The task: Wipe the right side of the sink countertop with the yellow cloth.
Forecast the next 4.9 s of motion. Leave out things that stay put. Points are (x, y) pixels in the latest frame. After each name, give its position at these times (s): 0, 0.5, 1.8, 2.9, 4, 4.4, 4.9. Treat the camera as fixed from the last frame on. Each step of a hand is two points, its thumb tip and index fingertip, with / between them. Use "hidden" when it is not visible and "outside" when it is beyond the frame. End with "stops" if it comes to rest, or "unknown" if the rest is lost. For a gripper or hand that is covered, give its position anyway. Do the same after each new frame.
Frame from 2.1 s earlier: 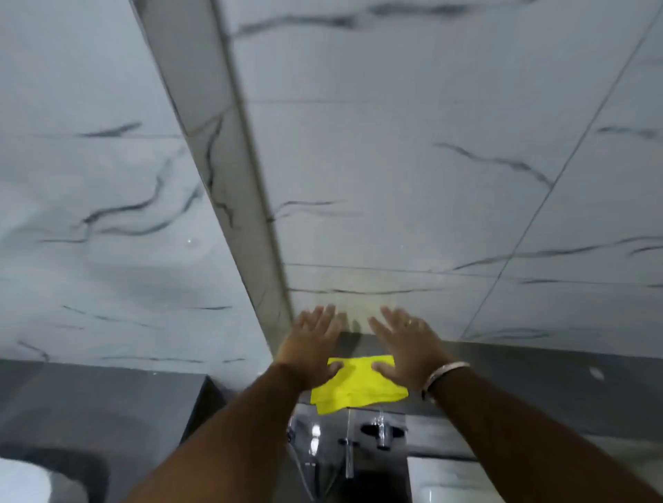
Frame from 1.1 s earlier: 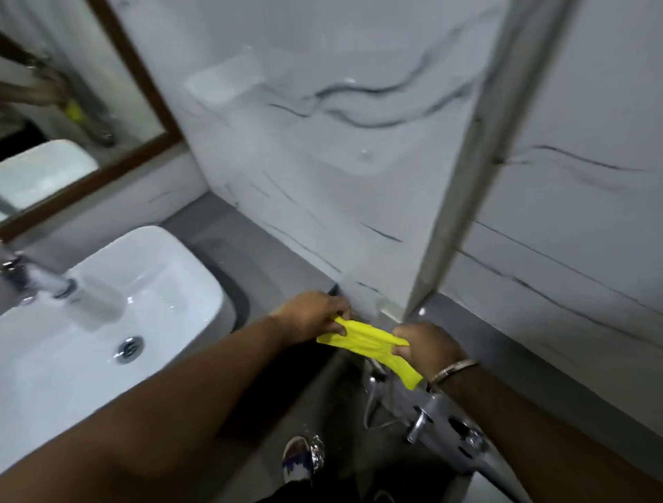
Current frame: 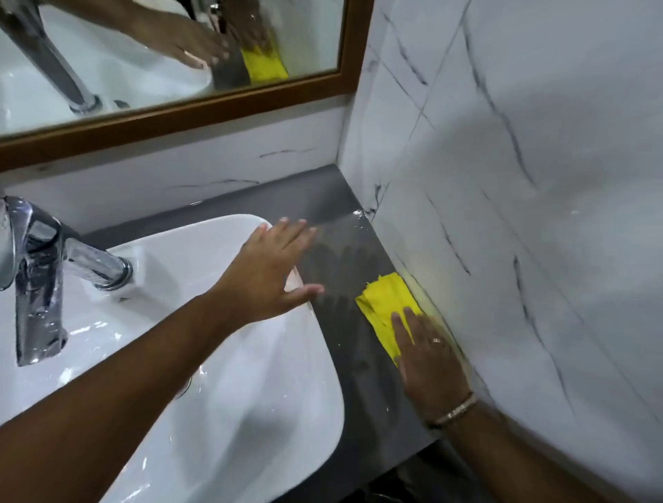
yellow cloth: (395, 314) (341, 223) (374, 388) (396, 357) (298, 496) outside outside
left hand: (322, 288)/(311, 233) (317, 295)/(298, 236) (348, 379)/(349, 286) (348, 384)/(358, 294) outside outside outside
right hand: (400, 361)/(399, 320) (333, 234)/(331, 211) (351, 411)/(339, 376) (381, 362)/(382, 327) outside/(274, 454) outside/(283, 463) outside

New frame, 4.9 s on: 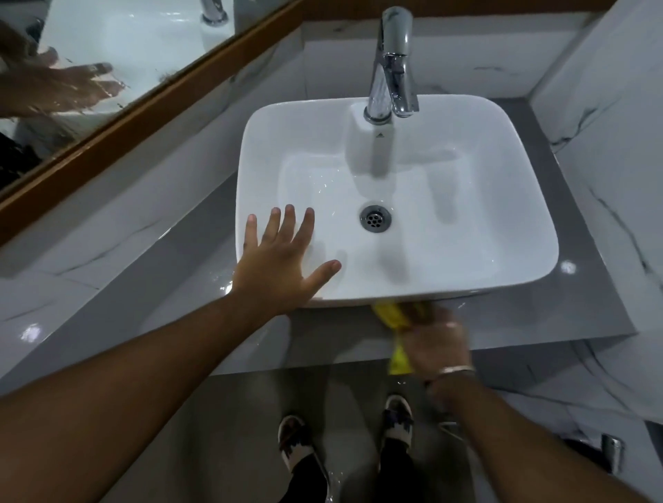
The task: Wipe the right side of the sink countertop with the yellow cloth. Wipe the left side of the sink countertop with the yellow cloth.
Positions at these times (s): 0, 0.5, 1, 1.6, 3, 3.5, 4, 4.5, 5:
yellow cloth: (403, 334) (308, 346) (369, 339) (383, 344) (219, 273) (184, 270) (129, 333) (103, 362) (122, 349)
left hand: (335, 260)/(309, 209) (334, 259)/(306, 208) (332, 258)/(305, 210) (359, 301)/(351, 265) (232, 274)/(208, 248) (193, 273)/(172, 257) (148, 315)/(124, 299) (120, 347)/(85, 338) (147, 327)/(110, 316)
right hand: (411, 338)/(414, 327) (336, 383)/(337, 359) (372, 341)/(383, 341) (434, 268)/(447, 225) (257, 269)/(265, 241) (255, 270)/(263, 244) stops

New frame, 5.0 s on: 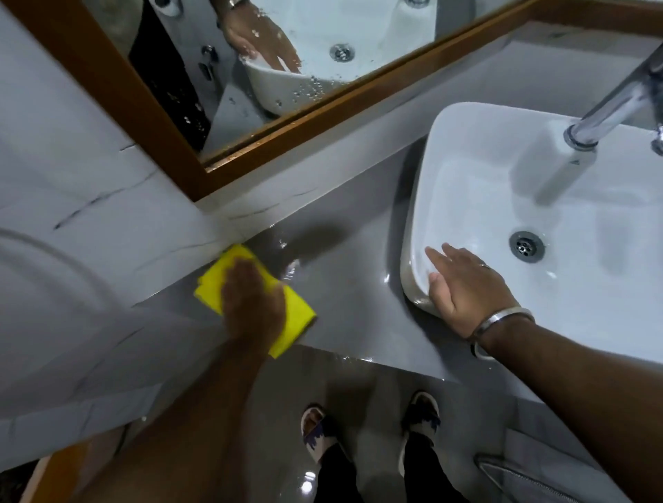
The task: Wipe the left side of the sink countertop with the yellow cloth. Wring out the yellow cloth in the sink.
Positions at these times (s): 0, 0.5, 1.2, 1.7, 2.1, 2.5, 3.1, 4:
yellow cloth: (255, 301) (374, 330) (358, 350) (555, 328) outside (631, 244) (587, 265) (605, 249)
left hand: (279, 287)/(250, 268) (390, 321)/(346, 294) (336, 349)/(329, 331) (501, 318)/(534, 263) (614, 276)/(631, 206) (589, 236)/(582, 234) (632, 272)/(632, 275) (608, 219)/(581, 217)
right hand: (436, 274)/(431, 249) (434, 274)/(433, 244) (378, 376)/(379, 365) (560, 344)/(550, 333) outside (633, 267)/outside (594, 247)/(603, 246) (646, 232)/(638, 232)

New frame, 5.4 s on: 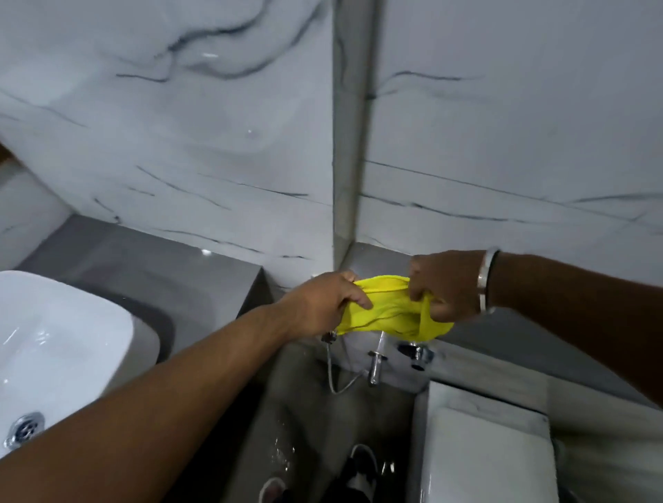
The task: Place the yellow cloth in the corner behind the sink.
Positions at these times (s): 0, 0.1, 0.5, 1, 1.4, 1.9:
yellow cloth: (392, 309) (392, 307) (416, 286) (430, 290) (424, 296) (403, 280)
left hand: (341, 301)/(368, 304) (347, 294)/(373, 301) (380, 309)/(388, 294) (398, 322)/(395, 294) (392, 300)/(385, 293) (376, 293)/(374, 286)
right hand: (427, 308)/(416, 301) (436, 310)/(426, 302) (420, 262)/(416, 256) (449, 276)/(445, 270) (465, 284)/(460, 285) (418, 304)/(415, 288)

